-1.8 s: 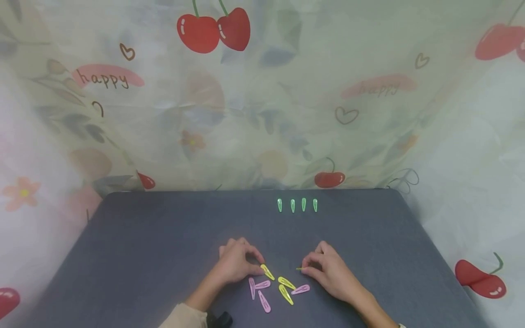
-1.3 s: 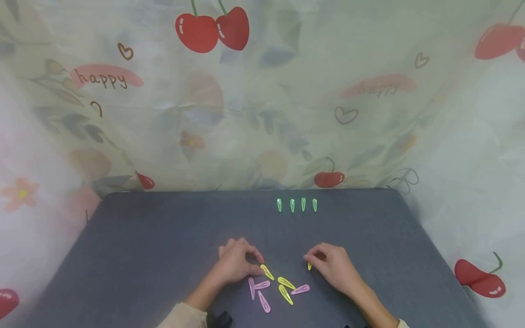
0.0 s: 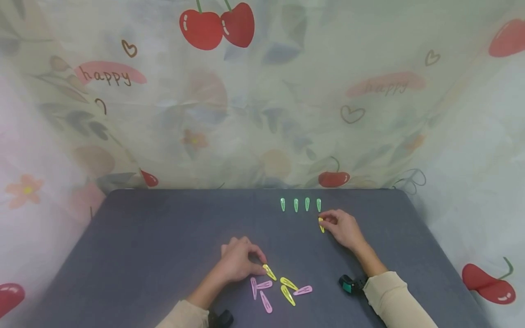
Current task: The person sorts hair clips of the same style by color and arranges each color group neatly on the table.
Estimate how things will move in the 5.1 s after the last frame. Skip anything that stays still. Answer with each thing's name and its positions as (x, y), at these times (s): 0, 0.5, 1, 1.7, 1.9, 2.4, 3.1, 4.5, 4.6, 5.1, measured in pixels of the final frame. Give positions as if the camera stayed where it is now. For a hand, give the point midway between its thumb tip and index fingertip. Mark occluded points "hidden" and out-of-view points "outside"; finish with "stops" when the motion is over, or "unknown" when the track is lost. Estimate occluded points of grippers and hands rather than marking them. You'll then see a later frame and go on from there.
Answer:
yellow snap hair clip: (270, 272) (270, 272) (270, 267) (266, 254) (263, 251) (271, 235) (303, 223) (309, 224) stops
left hand: (266, 264) (266, 265) (264, 261) (263, 244) (264, 243) (275, 227) (302, 215) (309, 213) (309, 209) (305, 204)

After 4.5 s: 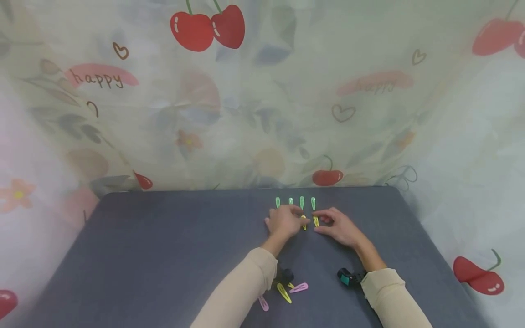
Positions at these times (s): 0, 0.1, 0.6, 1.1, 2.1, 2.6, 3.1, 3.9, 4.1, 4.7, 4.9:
yellow snap hair clip: (291, 285) (291, 285) (291, 285) (291, 285) (291, 285) (291, 285) (286, 279) (284, 267) (284, 264) (278, 244) (277, 241)

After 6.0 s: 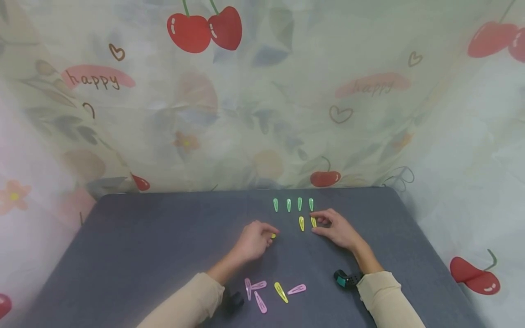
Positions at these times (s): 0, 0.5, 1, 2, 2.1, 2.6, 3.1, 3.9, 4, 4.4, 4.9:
yellow snap hair clip: (272, 236) (276, 236) (281, 232) (290, 224) stops
left hand: (274, 231) (276, 230) (278, 227) (289, 216) (289, 216) (289, 217) (291, 207) (293, 230) unknown

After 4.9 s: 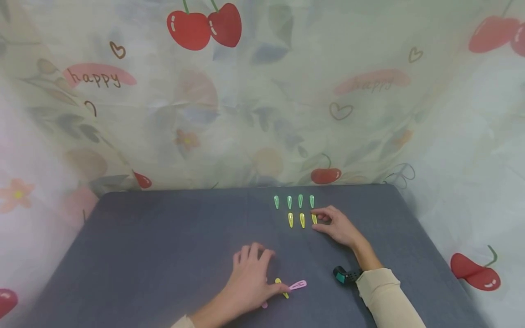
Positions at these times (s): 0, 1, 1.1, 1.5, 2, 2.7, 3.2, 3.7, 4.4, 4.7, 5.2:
yellow snap hair clip: (281, 287) (285, 286) (284, 276) (277, 262) (276, 252) (274, 239) (274, 225) (276, 221) stops
left hand: (282, 269) (280, 277) (280, 270) (278, 255) (276, 246) (273, 233) (275, 219) (277, 215) (278, 214) (278, 213) (277, 207)

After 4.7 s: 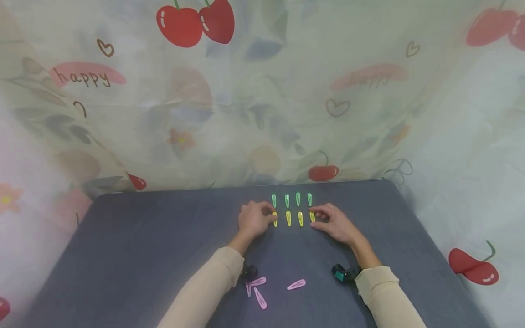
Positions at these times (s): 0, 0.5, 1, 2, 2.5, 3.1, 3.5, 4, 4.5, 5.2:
pink snap hair clip: (297, 284) (297, 284) (297, 284) (297, 284) (297, 284) (297, 284) (297, 284) (295, 286) (293, 288) (308, 273)
left hand: (276, 212) (275, 206) (271, 202) unknown
right hand: (308, 215) (308, 215) (309, 213) (294, 230) (288, 258) (294, 277) (296, 279) (298, 281) (296, 284) (304, 261)

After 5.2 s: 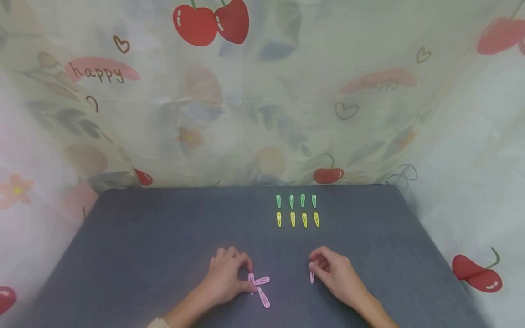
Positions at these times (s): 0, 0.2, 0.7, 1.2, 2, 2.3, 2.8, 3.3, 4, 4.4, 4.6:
pink snap hair clip: (312, 273) (317, 263) (321, 244) stops
pink snap hair clip: (251, 281) (251, 281) (251, 281) (251, 280) (248, 266) (249, 256) (264, 252) (285, 248) (302, 248) (308, 244) (310, 243)
left hand: (255, 277) (255, 277) (254, 277) (255, 278) (253, 265) (257, 257) (261, 247) (283, 240) (303, 236) (309, 232) (309, 232)
right hand: (308, 262) (312, 251) (316, 235) stops

